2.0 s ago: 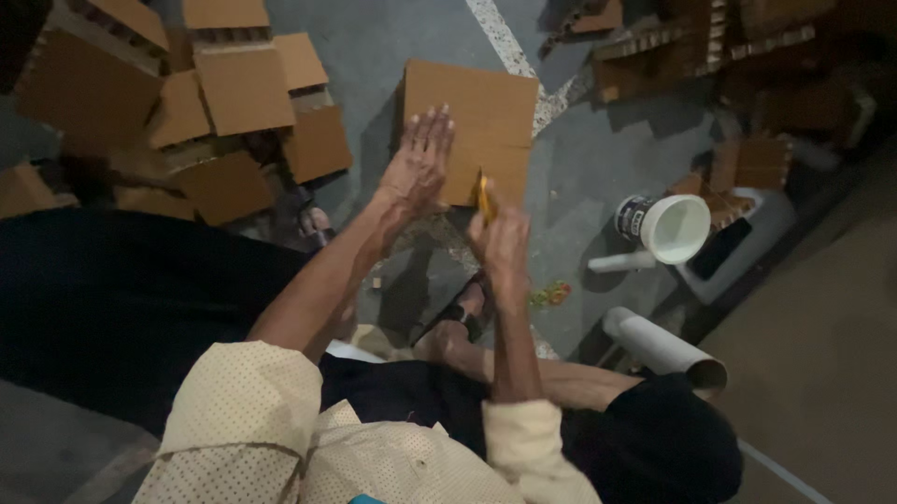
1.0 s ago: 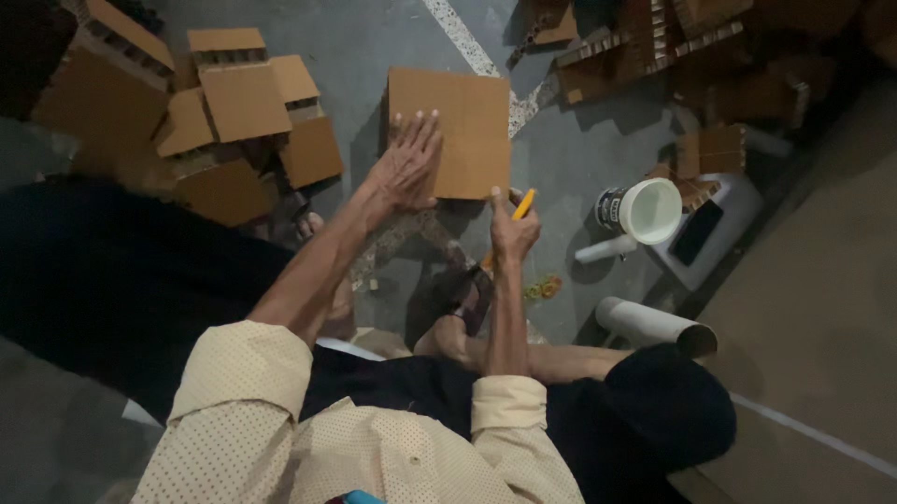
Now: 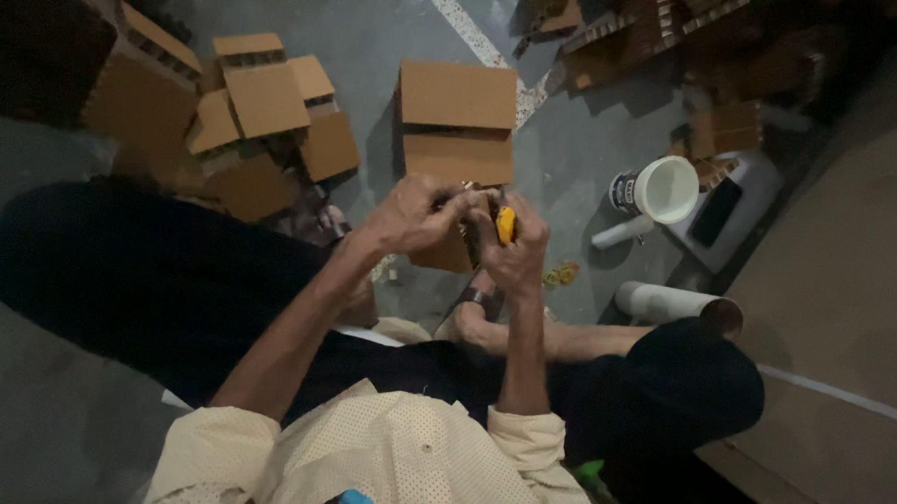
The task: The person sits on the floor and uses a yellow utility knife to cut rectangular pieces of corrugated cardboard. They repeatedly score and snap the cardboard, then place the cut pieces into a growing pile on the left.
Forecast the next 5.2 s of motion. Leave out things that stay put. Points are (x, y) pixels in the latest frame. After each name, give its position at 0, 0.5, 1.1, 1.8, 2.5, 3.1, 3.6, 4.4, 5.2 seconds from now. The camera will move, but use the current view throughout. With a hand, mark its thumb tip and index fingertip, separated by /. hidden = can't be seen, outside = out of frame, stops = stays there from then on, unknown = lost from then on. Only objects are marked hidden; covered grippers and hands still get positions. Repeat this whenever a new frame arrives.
yellow utility knife: (506, 224) (537, 217) (534, 182) (479, 243) (549, 200) (537, 235) (557, 221) (507, 171) (510, 161)
brown honeycomb cardboard piece: (455, 231) (463, 220) (428, 167) (240, 113) (221, 131) stops
brown honeycomb cardboard piece: (457, 95) (457, 95) (457, 95) (457, 95) (489, 169) (437, 231) (451, 240) (248, 113) (319, 131)
left hand: (468, 204)/(469, 207) (471, 223)/(470, 203) (409, 186)/(406, 130) (299, 119)/(254, 75) (447, 217)/(447, 112) (457, 217)/(437, 207) (452, 240)/(451, 216) (236, 132)/(191, 86) (407, 166)/(391, 148)
right hand: (474, 205)/(485, 196) (527, 194)/(517, 201) (519, 178)/(530, 186) (472, 246)/(478, 233) (534, 185)/(530, 185) (501, 222)/(504, 224) (532, 207)/(538, 207) (489, 176)/(493, 177) (490, 168)/(508, 170)

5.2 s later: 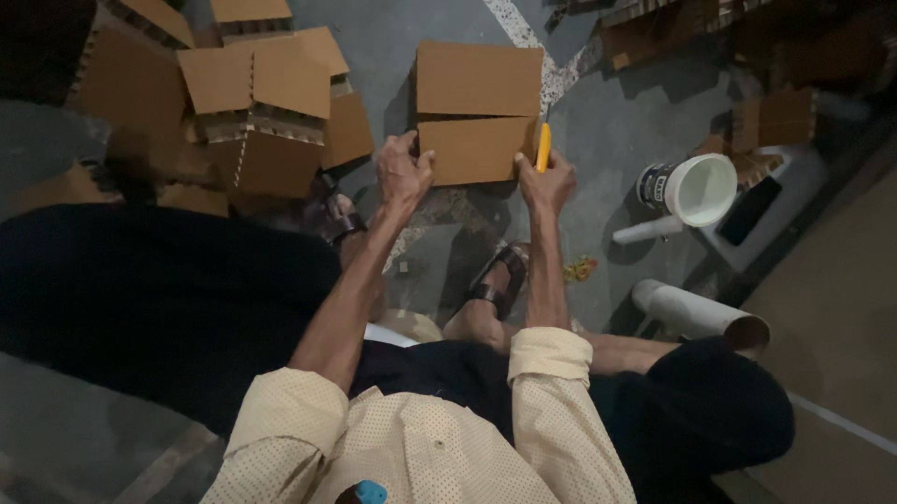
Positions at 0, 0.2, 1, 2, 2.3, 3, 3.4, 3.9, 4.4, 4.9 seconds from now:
yellow utility knife: (542, 148) (564, 154) (544, 164) (539, 172) (536, 168) (530, 107) (523, 110) (555, 130) (522, 169) (522, 167)
brown honeycomb cardboard piece: (479, 80) (479, 80) (479, 80) (467, 91) stops
left hand: (428, 154)/(411, 133) (431, 146)/(419, 127) (427, 166)/(411, 132) (423, 24)/(404, 41) (432, 73)/(391, 18) (427, 93)/(402, 64) (421, 95)/(389, 65) (422, 105)/(382, 75) (432, 103)/(396, 40) (438, 100)/(390, 39)
right hand: (519, 157)/(539, 158) (547, 146)/(550, 153) (520, 161)/(538, 163) (519, 167)/(536, 166) (516, 164)/(536, 164) (499, 120)/(517, 102) (503, 116)/(515, 122) (519, 126)/(544, 128) (485, 164)/(509, 167) (486, 159)/(518, 166)

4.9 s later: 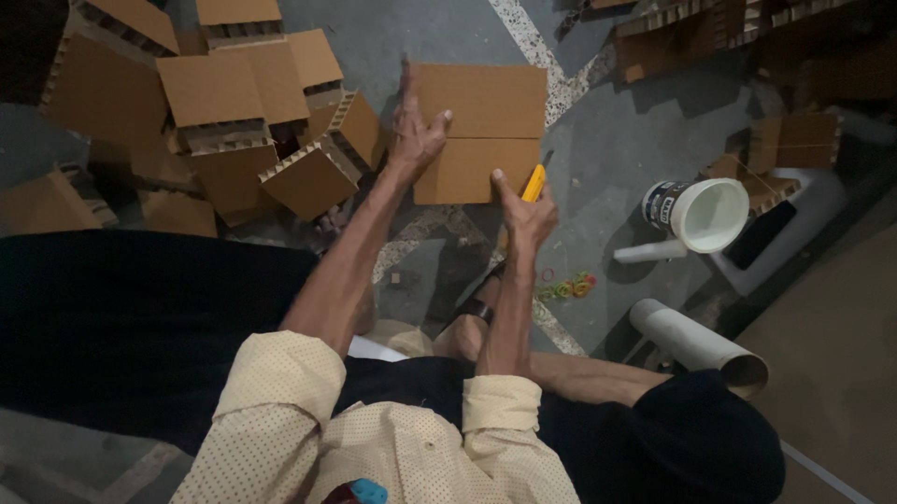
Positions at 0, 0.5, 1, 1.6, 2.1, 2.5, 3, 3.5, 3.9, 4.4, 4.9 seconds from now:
yellow utility knife: (534, 185) (544, 139) (537, 139) (533, 138) (536, 137) (538, 139) (537, 139) (538, 143) (501, 122) (484, 99) (485, 106)
left hand: (452, 113)/(406, 50) (430, 123)/(401, 105) (426, 122)/(398, 103) (429, 118)/(416, 100) (429, 126)/(406, 91) (441, 133)/(435, 103) (459, 214)/(458, 107) (440, 163)/(461, 116) (443, 158)/(462, 114) (448, 184)/(461, 111) (444, 176)/(459, 114)
right hand: (498, 176)/(529, 183) (509, 149)/(537, 132) (506, 149)/(533, 137) (506, 148)/(534, 132) (508, 149)/(535, 135) (509, 148)/(539, 135) (510, 149)/(536, 140) (517, 154)/(553, 124) (500, 152)/(515, 119) (483, 115)/(495, 77) (487, 116)/(487, 92)

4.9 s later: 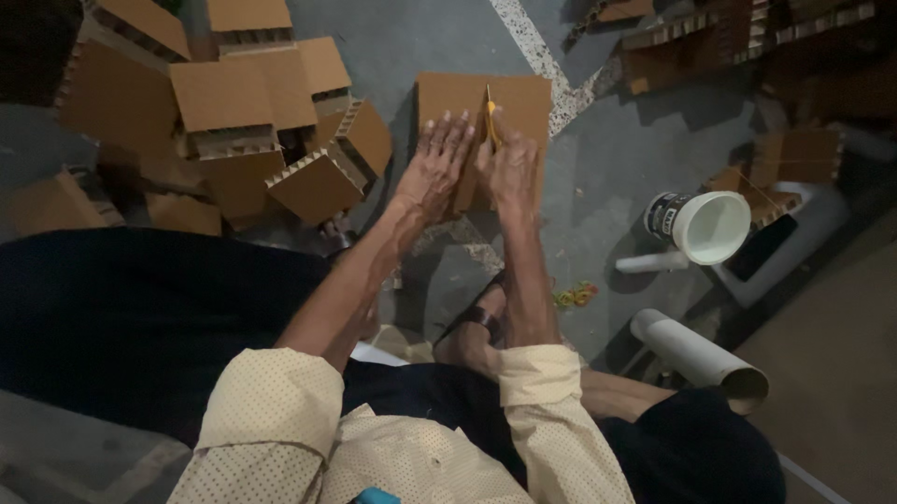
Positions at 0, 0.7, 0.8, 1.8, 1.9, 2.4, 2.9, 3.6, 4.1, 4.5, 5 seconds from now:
yellow utility knife: (492, 123) (481, 266) (518, 242) (507, 127) (506, 126) (505, 124) (505, 124) (503, 114) (502, 161) (500, 208) (499, 252)
left hand: (450, 190)/(466, 129) (453, 170)/(468, 127) (451, 166)/(467, 127) (455, 197)/(466, 129) (455, 193)/(467, 127) (460, 205)/(464, 129) (457, 192)/(464, 130) (458, 212)/(464, 133) (450, 197)/(459, 134) (451, 189)/(465, 134) (454, 225)/(461, 138)
right hand: (494, 134)/(495, 110) (479, 280)/(484, 250) (508, 261)/(524, 228) (506, 142)/(516, 108) (506, 145)/(518, 109) (506, 143)/(516, 108) (508, 145)/(517, 109) (498, 135)/(511, 96) (502, 182)/(510, 145) (499, 226)/(507, 191) (498, 271)/(506, 239)

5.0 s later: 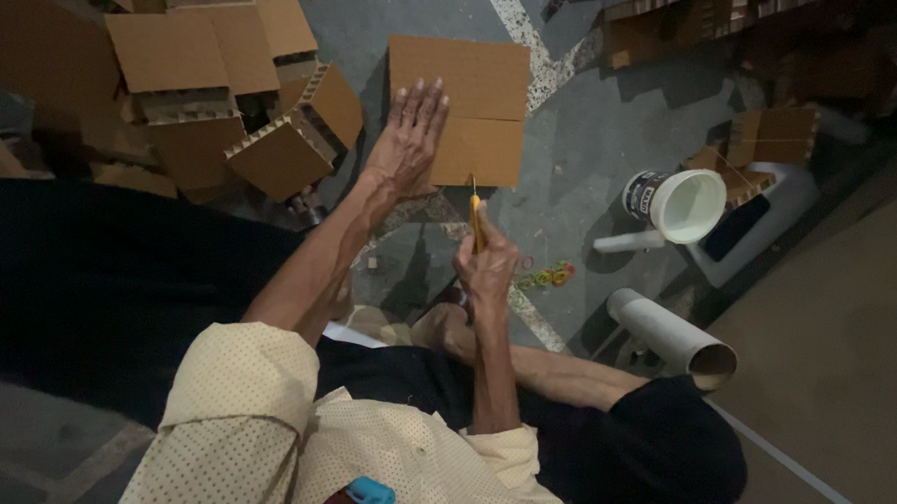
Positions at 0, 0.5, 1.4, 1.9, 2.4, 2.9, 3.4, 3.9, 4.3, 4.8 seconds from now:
yellow utility knife: (476, 218) (500, 155) (486, 78) (477, 154) (475, 206) (471, 216) (487, 243) (534, 251) (494, 306) (531, 290)
brown honeycomb cardboard piece: (455, 151) (455, 151) (455, 151) (455, 151) (455, 151) (455, 151) (455, 151) (497, 177) (482, 233) (467, 249)
left hand: (431, 194)/(438, 101) (432, 178)/(442, 102) (436, 186)/(443, 99) (431, 136)/(445, 89) (432, 173)/(440, 105) (425, 142)/(440, 101) (431, 145)/(446, 99) (459, 237)/(470, 138) (501, 227)/(503, 208) (498, 238)/(470, 218)
right hand: (475, 238)/(483, 205) (495, 171)/(512, 139) (491, 96)/(492, 61) (479, 175)/(483, 153) (470, 225)/(481, 192) (464, 223)/(475, 192) (477, 249)/(486, 236) (554, 208)/(539, 221) (531, 241)/(519, 237) (504, 253)/(527, 235)

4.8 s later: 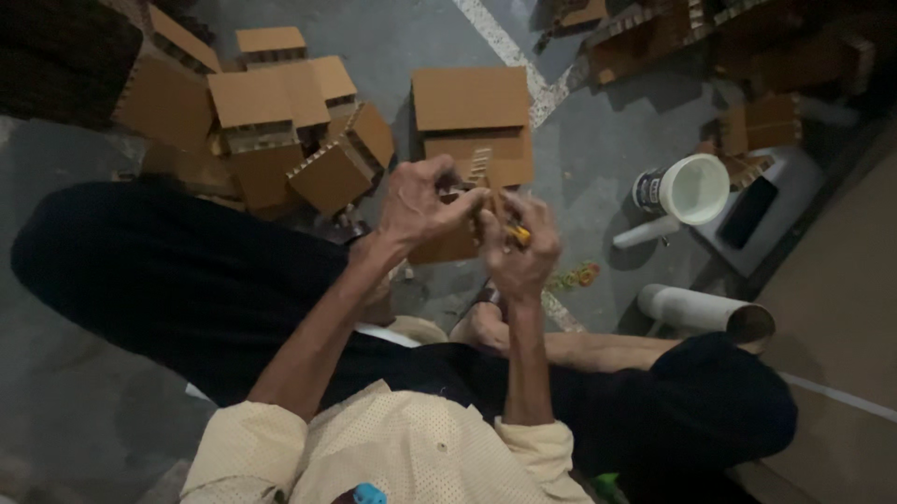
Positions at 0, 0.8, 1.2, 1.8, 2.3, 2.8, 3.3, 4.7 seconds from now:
yellow utility knife: (517, 234) (581, 203) (562, 123) (506, 213) (519, 215) (522, 230) (515, 199) (542, 78)
brown honeycomb cardboard piece: (460, 217) (447, 201) (367, 129) (210, 82) (225, 83) stops
brown honeycomb cardboard piece: (469, 98) (469, 98) (469, 98) (469, 98) (468, 97) (468, 184) (459, 198) (254, 121)
left hand: (482, 192)/(456, 181) (434, 204)/(437, 173) (343, 143)/(329, 92) (238, 100)/(142, 66) (439, 135)/(455, 47) (477, 167)/(472, 144) (482, 159)/(467, 162) (421, 116)/(414, 73)
right hand: (488, 203)/(506, 184) (560, 185)/(562, 212) (558, 71)/(552, 67) (483, 188)/(492, 180) (500, 186)/(512, 181) (533, 183)/(518, 187) (491, 180)/(500, 164) (513, 45)/(527, 49)

